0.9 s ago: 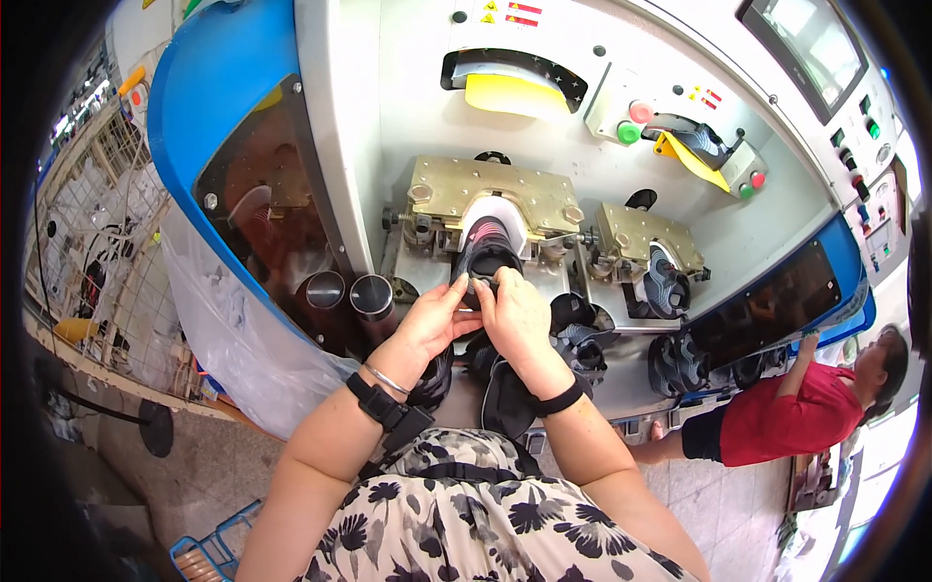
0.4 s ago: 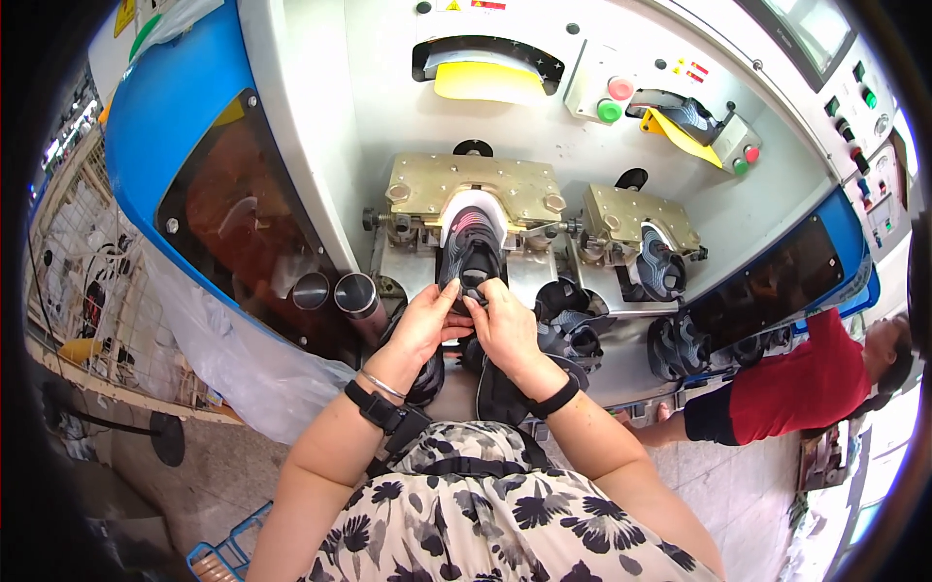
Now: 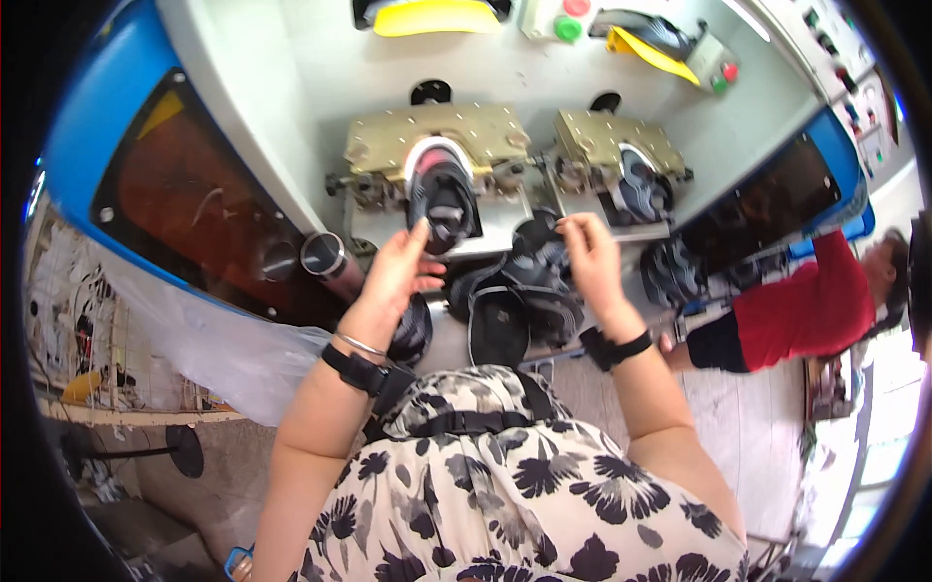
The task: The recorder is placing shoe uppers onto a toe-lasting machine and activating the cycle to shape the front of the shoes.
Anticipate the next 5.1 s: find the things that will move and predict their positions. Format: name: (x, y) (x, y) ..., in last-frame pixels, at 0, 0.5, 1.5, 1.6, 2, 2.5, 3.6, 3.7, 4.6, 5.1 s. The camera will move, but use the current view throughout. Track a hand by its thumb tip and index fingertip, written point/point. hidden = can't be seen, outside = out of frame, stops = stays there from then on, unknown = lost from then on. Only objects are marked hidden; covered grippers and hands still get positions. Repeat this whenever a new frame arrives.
black and grey patterned shoe upper: (549, 307) (550, 309) outside stops
black and grey patterned shoe upper: (644, 186) (644, 186) (644, 186) (644, 186) (644, 186) (644, 186) (621, 188) (620, 188) (627, 185) (628, 187)
left hand: (424, 221)/(432, 239) (444, 257)/(456, 258) (396, 256)/(427, 246) (394, 262)/(426, 252) (386, 288)/(412, 283) (431, 278)/(454, 286) (506, 299)/(525, 304) (507, 301)/(526, 306) (540, 351)/(555, 350) (531, 367)/(547, 366)
right hand: (568, 227)/(566, 225) (568, 345)/(570, 321) (459, 13)/outside (455, 10)/outside (517, 78)/(532, 67) (630, 183)/(640, 180) (611, 217)/(622, 216) (609, 218)/(621, 217) (619, 225)/(634, 216) (620, 220)/(633, 216)

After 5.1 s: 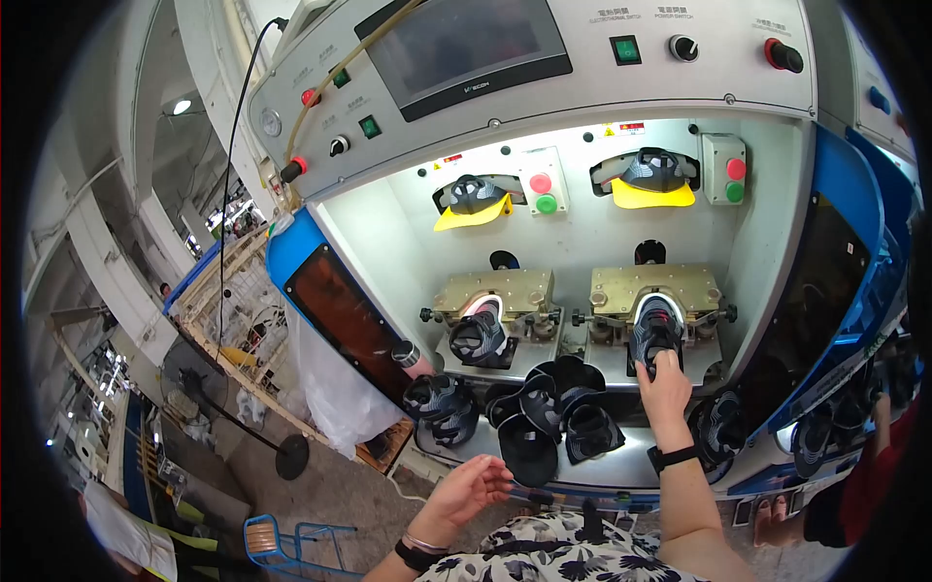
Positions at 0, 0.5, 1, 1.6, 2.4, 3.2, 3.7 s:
black and grey patterned shoe upper: (657, 333) (654, 334) (657, 332) (652, 330) (695, 311) (725, 416) (685, 399)
left hand: (485, 459)/(500, 465) (498, 455)/(512, 462) (501, 454)/(515, 460) (510, 453)/(524, 460) (488, 452)/(503, 459) (545, 428)/(557, 433) (566, 430)/(574, 432)
right hand: (641, 366)/(658, 363) (644, 360)/(660, 357) (652, 354)/(669, 356) (648, 356)/(666, 357) (691, 336)/(707, 354) (728, 436)/(743, 435) (688, 360)/(700, 345)

